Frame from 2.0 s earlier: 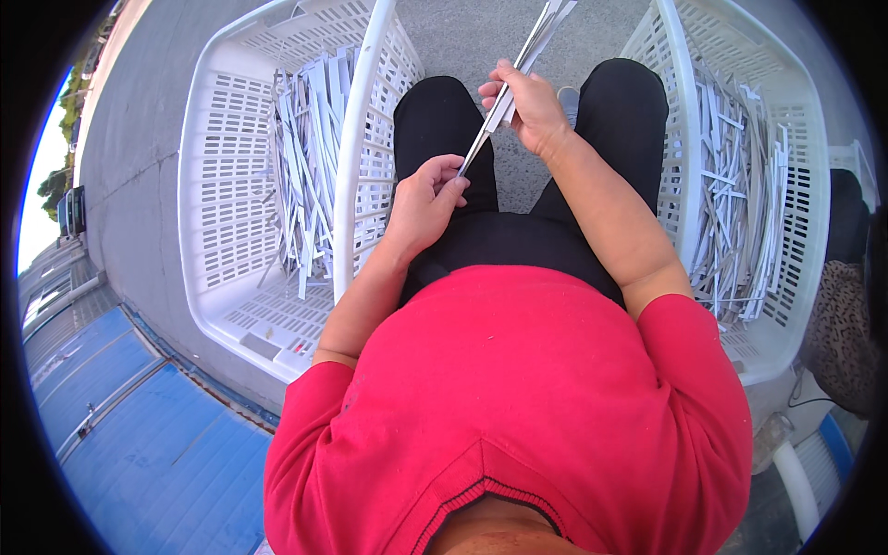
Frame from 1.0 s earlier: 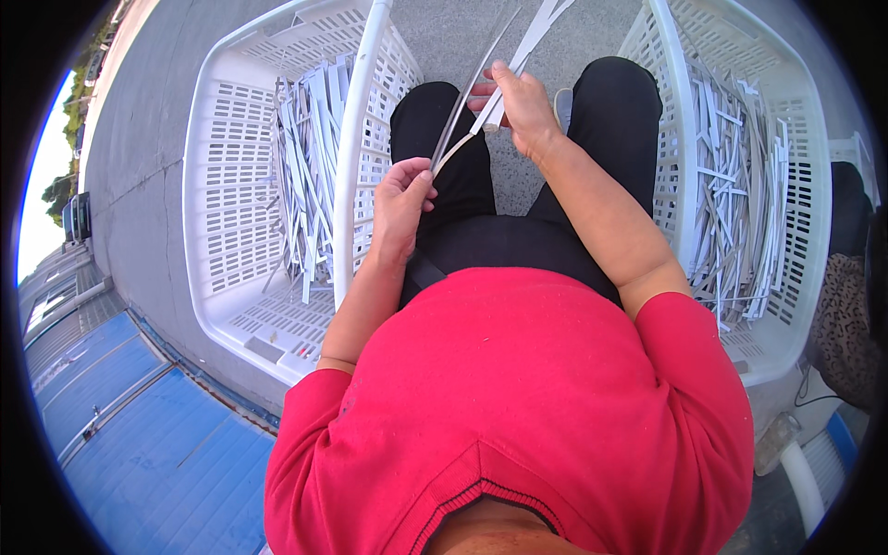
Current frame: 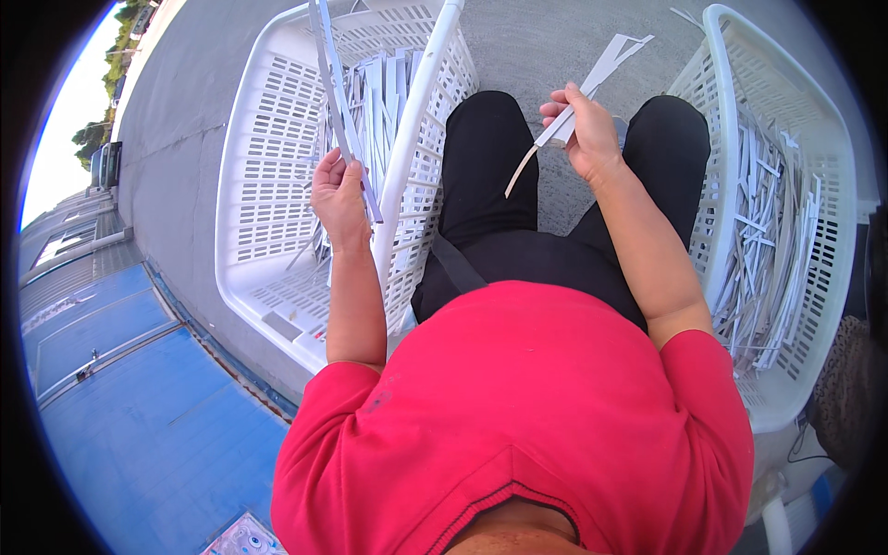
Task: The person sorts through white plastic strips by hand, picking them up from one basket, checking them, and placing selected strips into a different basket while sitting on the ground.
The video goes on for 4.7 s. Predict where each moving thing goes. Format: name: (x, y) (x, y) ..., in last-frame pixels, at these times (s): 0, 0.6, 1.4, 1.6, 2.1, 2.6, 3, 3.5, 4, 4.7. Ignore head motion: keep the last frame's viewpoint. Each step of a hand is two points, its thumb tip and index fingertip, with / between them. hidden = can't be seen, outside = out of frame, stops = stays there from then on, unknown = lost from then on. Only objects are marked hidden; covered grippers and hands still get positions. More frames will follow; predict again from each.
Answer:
small bunch of white plastic strips: (583, 94) (576, 99) (572, 99) (572, 98) (551, 95) (517, 97) (515, 87) (536, 74) (516, 87) (522, 87)
pair of thin white plastic strips: (337, 108) (340, 149) hidden hidden hidden hidden hidden hidden hidden hidden
left hand: (354, 163)/(342, 151) (354, 192)/(347, 188) (351, 151)/(347, 143) (377, 135)/(372, 128) (481, 158)/(481, 145) (503, 165)/(506, 166) (499, 166)/(504, 164) (487, 164)/(487, 150) (476, 158)/(481, 152) (490, 163)/(491, 157)
right hand: (571, 86)/(555, 97) (567, 90)/(552, 101) (560, 92)/(546, 104) (560, 91)/(547, 103) (537, 90)/(525, 107) (500, 109)/(495, 126) (508, 112)/(503, 125) (541, 104)/(536, 118) (509, 122)/(510, 123) (494, 148)/(500, 139)

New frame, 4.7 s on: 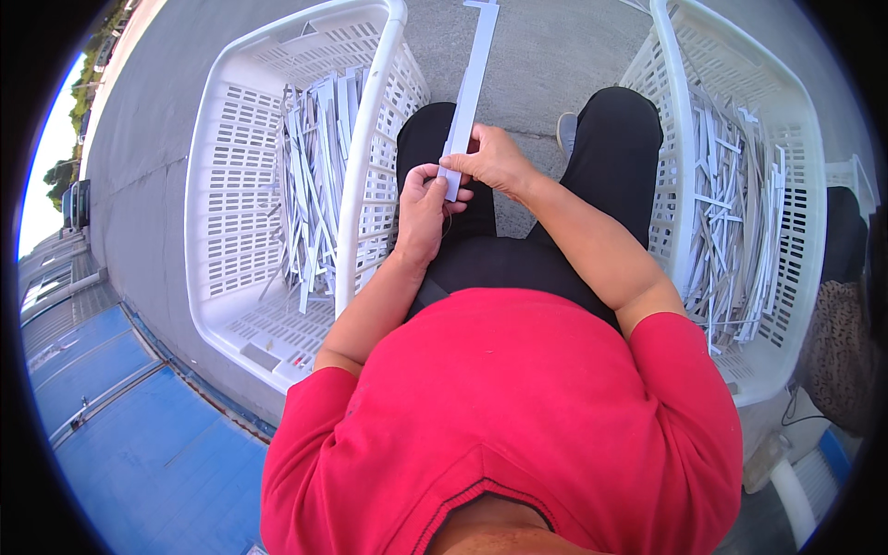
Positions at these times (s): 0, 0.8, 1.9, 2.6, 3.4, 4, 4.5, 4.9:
bunch of white plastic strips: hidden hidden hidden hidden (727, 239) (675, 203) (791, 245) (825, 273)
left hand: (442, 176)/(442, 169) (308, 233)/(301, 236) (358, 167)/(341, 152) stops
right hand: (444, 161)/(450, 151) (449, 161)/(457, 164) (662, 232)/(682, 229) (648, 225)/(675, 211) (728, 231)/(755, 228) (658, 211)/(660, 211) (792, 233)/(796, 235) (816, 243)/(825, 247)

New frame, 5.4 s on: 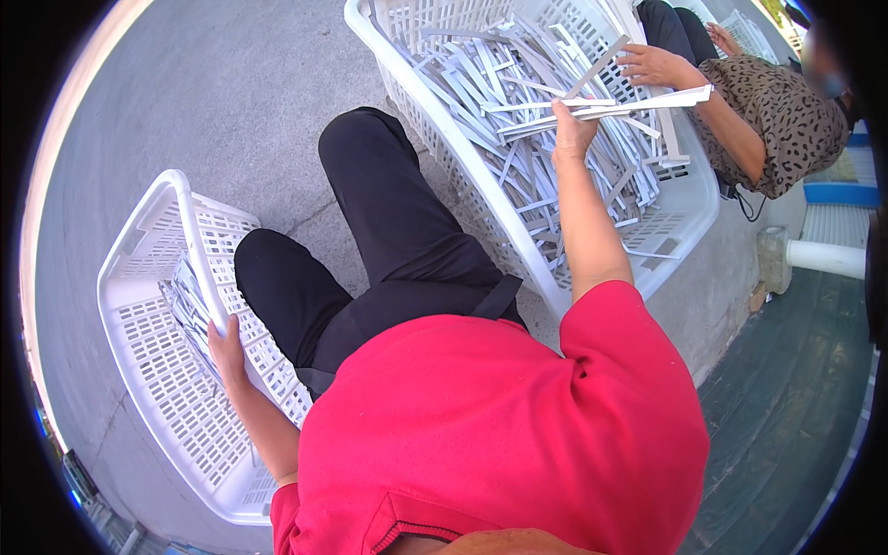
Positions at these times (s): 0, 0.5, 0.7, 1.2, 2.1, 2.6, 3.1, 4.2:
bunch of white plastic strips: (597, 110) (592, 97) (583, 92) (468, 58) (546, 69) (573, 34) (321, 144) (296, 181)
left hand: (230, 316)/(219, 315) (231, 316)/(220, 315) (231, 316)/(220, 316) (233, 315)/(219, 315) (246, 304)/(229, 303) (243, 305)/(225, 303) (272, 292)/(238, 274) (291, 264)/(298, 258)
right hand: (554, 99)/(585, 95) (554, 87)/(568, 83) (541, 87)/(553, 80) (465, 95)/(469, 88) (500, 80)/(497, 86) (612, 10)/(601, 19) (295, 129)/(295, 135) (278, 207)/(276, 206)

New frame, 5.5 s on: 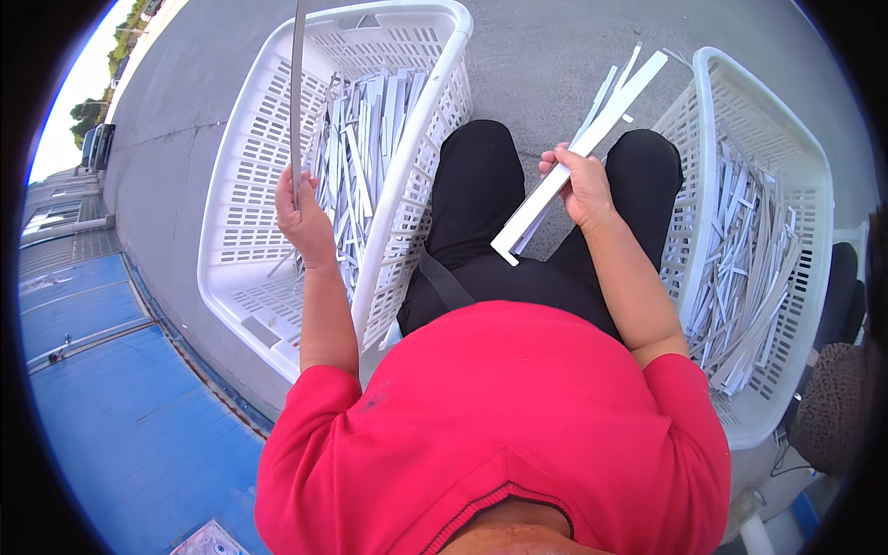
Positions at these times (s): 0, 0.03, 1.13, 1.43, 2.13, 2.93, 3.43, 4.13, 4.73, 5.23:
bunch of white plastic strips: (579, 150) (575, 150) (573, 154) (565, 151) (556, 164) (558, 169) (554, 165) (543, 151) (551, 154) (557, 156)
long white strips with hooked end: hidden hidden hidden hidden (528, 140) (325, 165) hidden hidden hidden hidden
wide hooked strip and thin strip: hidden hidden hidden hidden hidden hidden hidden (531, 133) (512, 135) (481, 125)
left hand: (306, 178)/(296, 163) (303, 189)/(292, 174) (523, 217)/(522, 186) (503, 203)/(511, 194) (488, 196)/(494, 199) (317, 220)/(314, 217) (507, 201)/(499, 177) (499, 200)/(511, 188) (486, 199)/(497, 191) (466, 185)/(476, 178)
right hand: (557, 149)/(555, 147) (557, 149)/(555, 148) (563, 136)/(551, 144) (553, 141)/(544, 142) (544, 142)/(539, 142) (547, 145)/(540, 148) (547, 139)/(539, 157) (536, 137)/(529, 142) (541, 142)/(536, 136) (547, 140)/(542, 133)

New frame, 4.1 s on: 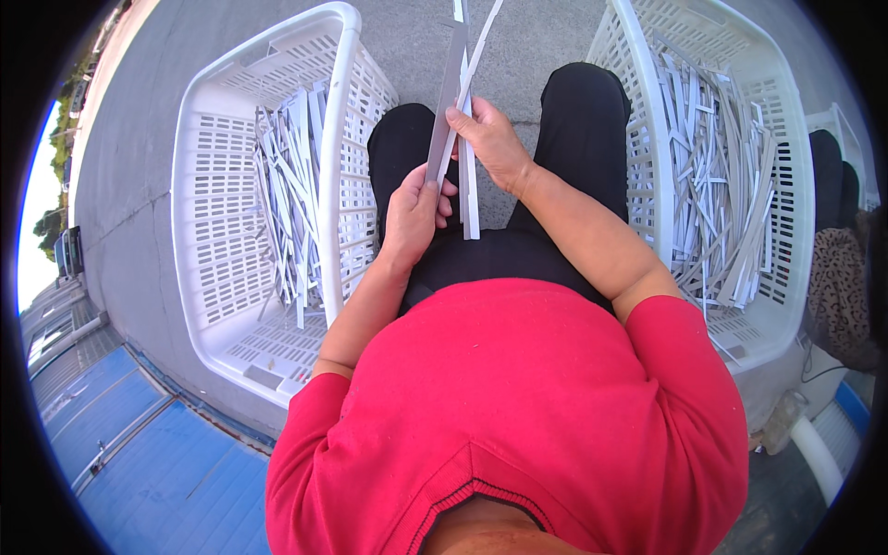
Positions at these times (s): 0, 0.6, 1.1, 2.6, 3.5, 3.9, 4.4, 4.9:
wide hooked strip and thin strip: (447, 104) (427, 112) (391, 114) hidden hidden hidden hidden hidden
left hand: (435, 182)/(445, 166) (419, 185)/(431, 173) (394, 178)/(404, 167) (454, 177)/(469, 179) (448, 176)/(445, 174) (438, 172)/(442, 177) (448, 177)/(449, 172) (469, 182)/(478, 175)

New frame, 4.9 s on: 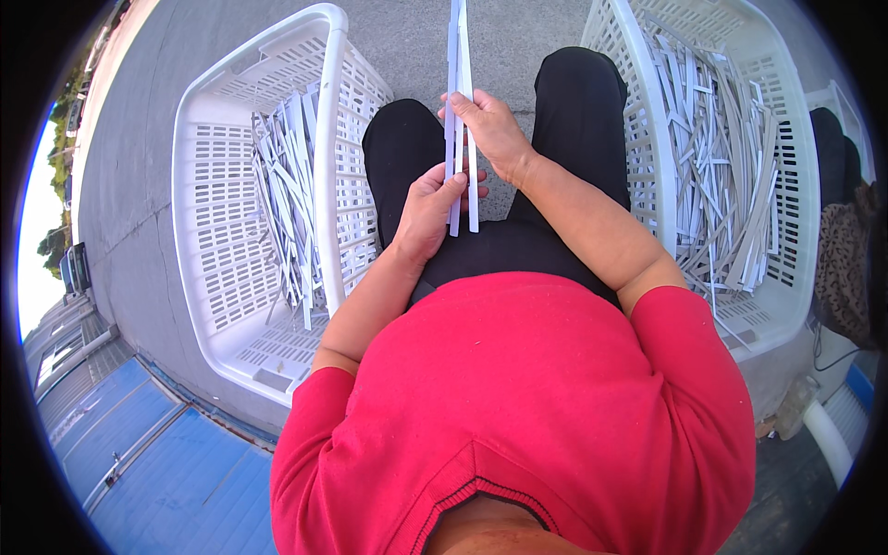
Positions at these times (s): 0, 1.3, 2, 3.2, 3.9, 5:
bunch of long gray-white plastic strips: hidden hidden (735, 192) (747, 187) (792, 146) outside
left hand: (464, 174)/(473, 167) (295, 191)/(289, 184) (327, 183)/(313, 172) (348, 181)/(328, 173) (354, 180)/(332, 170) (335, 173)/(316, 163)
right hand: (454, 95)/(444, 105) (481, 90)/(472, 98) (719, 222)/(732, 223) (722, 230)/(726, 237) (748, 175)/(743, 180) (655, 81)/(664, 75)

